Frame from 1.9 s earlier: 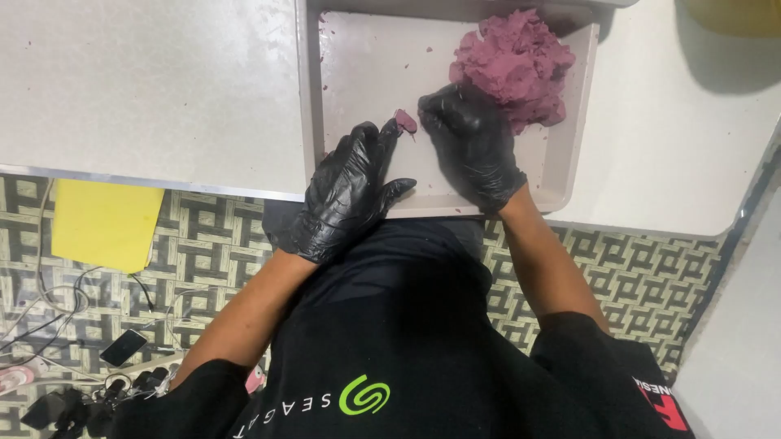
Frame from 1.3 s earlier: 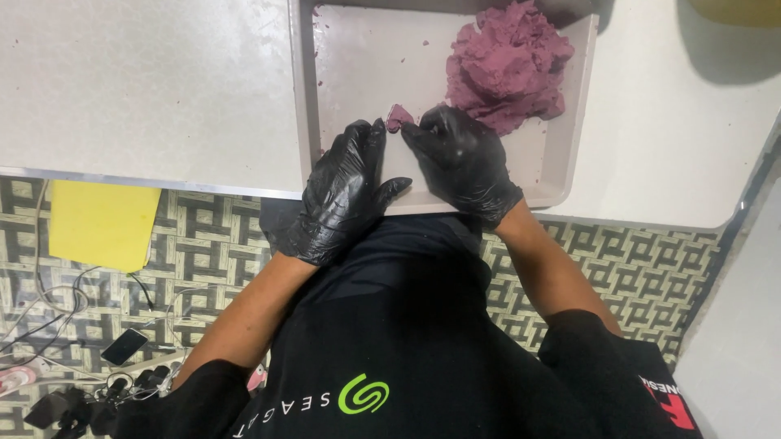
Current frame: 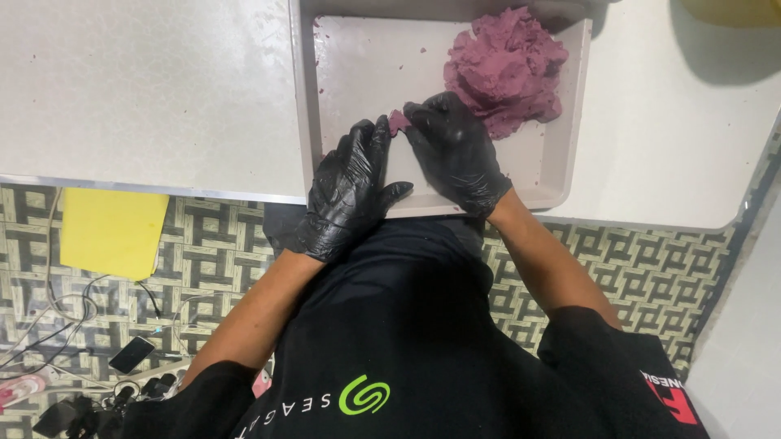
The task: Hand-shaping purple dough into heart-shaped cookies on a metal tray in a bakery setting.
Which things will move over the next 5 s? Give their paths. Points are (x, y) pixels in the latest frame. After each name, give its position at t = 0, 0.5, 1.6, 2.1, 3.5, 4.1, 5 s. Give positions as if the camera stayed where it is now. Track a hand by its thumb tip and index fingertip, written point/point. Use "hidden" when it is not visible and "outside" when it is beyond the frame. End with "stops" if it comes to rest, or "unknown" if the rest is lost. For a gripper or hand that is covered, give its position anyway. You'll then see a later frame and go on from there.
left hand: (407, 187)/(384, 119) (419, 175)/(387, 104) (409, 190)/(394, 124) (407, 187)/(376, 126) (415, 183)/(386, 125) (413, 185)/(389, 124) (405, 181)/(375, 136)
right hand: (408, 124)/(407, 112) (409, 135)/(402, 112) (395, 122)/(391, 99) (394, 117)/(390, 96) (390, 151)/(389, 85) (387, 123)/(380, 91) (389, 133)/(385, 88)

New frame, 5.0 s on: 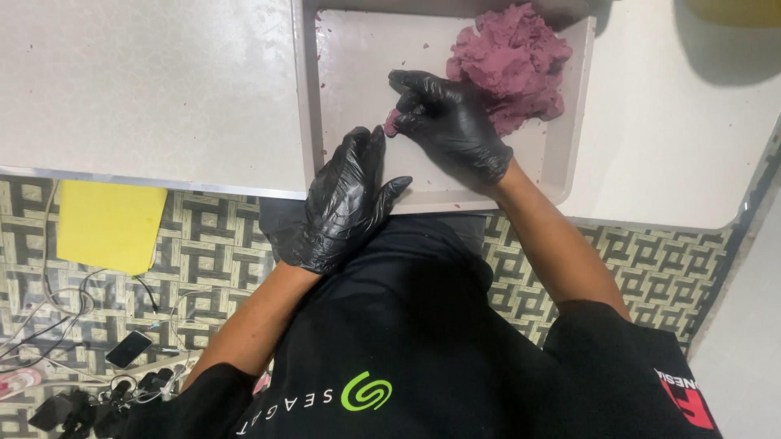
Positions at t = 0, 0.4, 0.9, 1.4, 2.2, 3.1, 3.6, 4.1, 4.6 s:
left hand: (408, 177)/(378, 131) (412, 170)/(382, 116) (427, 178)/(397, 114) (423, 179)/(386, 111) (419, 190)/(388, 127) (415, 182)/(398, 114) (409, 206)/(382, 142) (391, 179)/(377, 145) (378, 141)/(388, 109)
right hand: (392, 127)/(389, 82) (390, 123)/(386, 81) (407, 112)/(399, 87) (487, 121)/(513, 78) (381, 114)/(399, 129) (512, 99)/(507, 74) (417, 156)/(393, 121) (406, 165)/(388, 135) (386, 120)/(397, 118)

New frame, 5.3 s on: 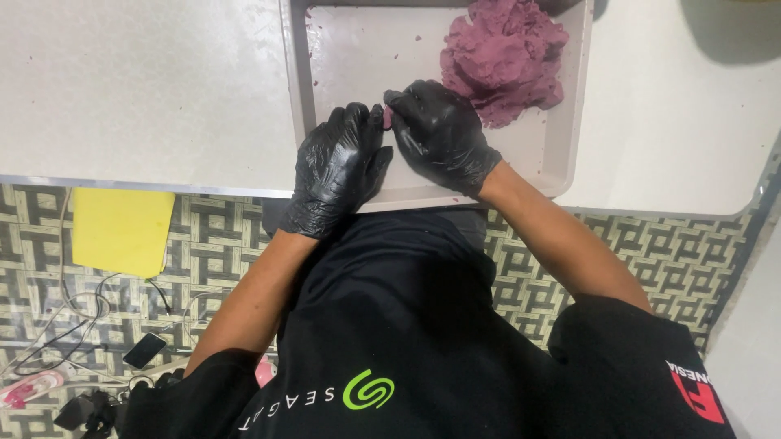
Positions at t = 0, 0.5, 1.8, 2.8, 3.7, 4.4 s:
left hand: (383, 147)/(381, 111) (417, 176)/(384, 111) (391, 154)/(360, 102) (391, 148)/(367, 88) (390, 134)/(380, 110) (385, 130)/(377, 127)
right hand: (393, 103)/(389, 104) (403, 142)/(389, 108) (391, 145)/(374, 105) (396, 155)/(384, 128) (393, 143)/(392, 100) (412, 130)/(414, 120)

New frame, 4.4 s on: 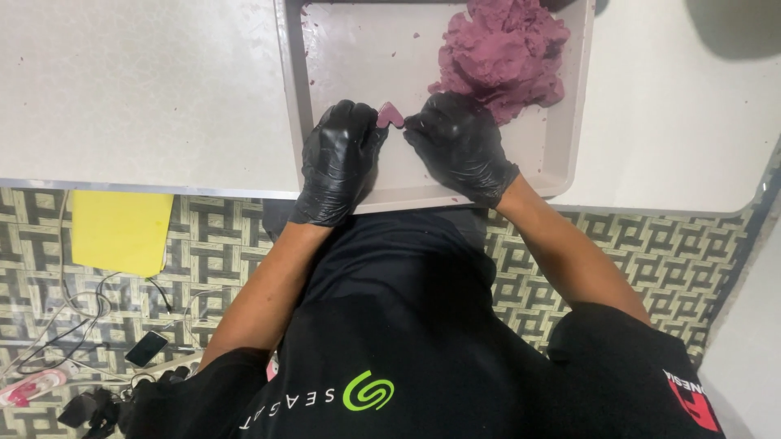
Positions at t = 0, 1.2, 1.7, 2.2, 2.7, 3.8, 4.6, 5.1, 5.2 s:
metal heart-shaped cookie cutter: (389, 117) (390, 115) (392, 114) (385, 103) (377, 52) (414, 62) stops
left hand: (382, 129)/(373, 127) (386, 128)/(376, 127) (386, 129)/(376, 125) (379, 119)/(370, 108) (345, 59)/(337, 46) (240, 20)/(235, 7) (240, 22)/(230, 4) stops
right hand: (409, 130)/(411, 120) (390, 119)/(398, 112) (387, 121)/(397, 110) (389, 116)/(392, 100) (388, 58)/(381, 48) (399, 92)/(382, 69) (395, 111)/(349, 74) (377, 100)/(347, 76) (375, 100)/(347, 77)

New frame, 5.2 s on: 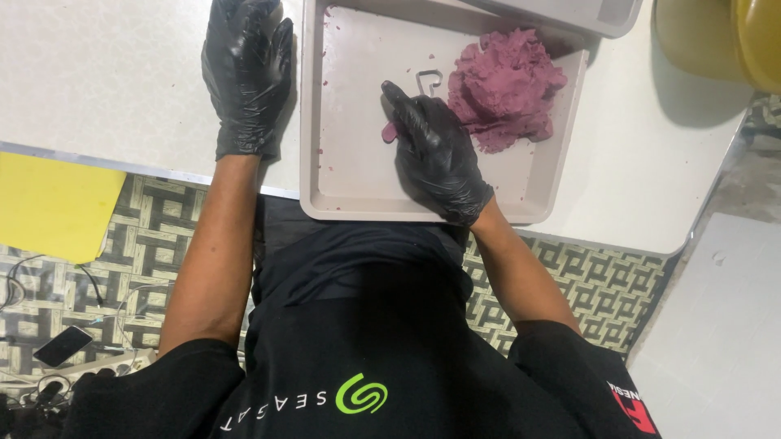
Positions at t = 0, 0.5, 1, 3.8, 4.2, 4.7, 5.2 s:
metal heart-shaped cookie cutter: (428, 83) (428, 83) (428, 83) (428, 83) (450, 99) (434, 100) (418, 100)
left hand: (274, 12)/outside (275, 10)/outside (275, 11)/outside outside (443, 103)/(455, 65) (457, 118)/(468, 102) (448, 129)/(448, 116)
right hand: (404, 114)/(389, 88) (393, 135)/(384, 104) (388, 138)/(392, 111) unknown

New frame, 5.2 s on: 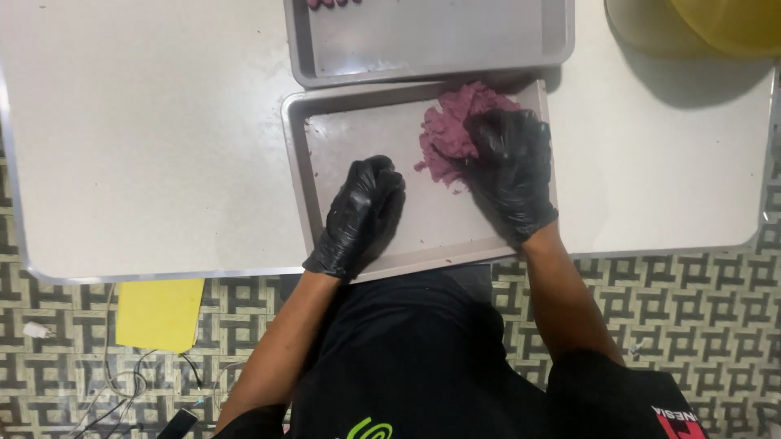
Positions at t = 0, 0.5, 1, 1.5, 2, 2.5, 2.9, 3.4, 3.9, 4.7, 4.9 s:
metal heart-shaped cookie cutter: (385, 167) (376, 171) (379, 170) (383, 170) (386, 169) (388, 165) hidden hidden hidden (375, 193) (388, 199)
small chunk of purple dough: hidden hidden hidden (505, 113) (469, 171) (442, 167) (456, 166) (386, 198) (398, 197) (417, 194) (415, 183)
left hand: (405, 189)/(403, 179) (384, 168)/(381, 162) (382, 181)/(383, 172) (386, 186)/(388, 164) (385, 188)/(389, 157) (382, 181)/(394, 157) (392, 198)/(390, 178) (359, 200)/(365, 177) (349, 180)/(351, 157) (373, 196)/(374, 162) (388, 208)/(388, 161)
right hand: (456, 166)/(477, 128) (448, 162)/(468, 137) (452, 156)/(460, 137) (493, 128)/(497, 103) (488, 128)/(472, 164) (449, 144)/(437, 157) (456, 141)/(443, 151) (384, 203)/(379, 189) (379, 194)/(368, 183) (411, 204)/(400, 187) (411, 192)/(406, 171)

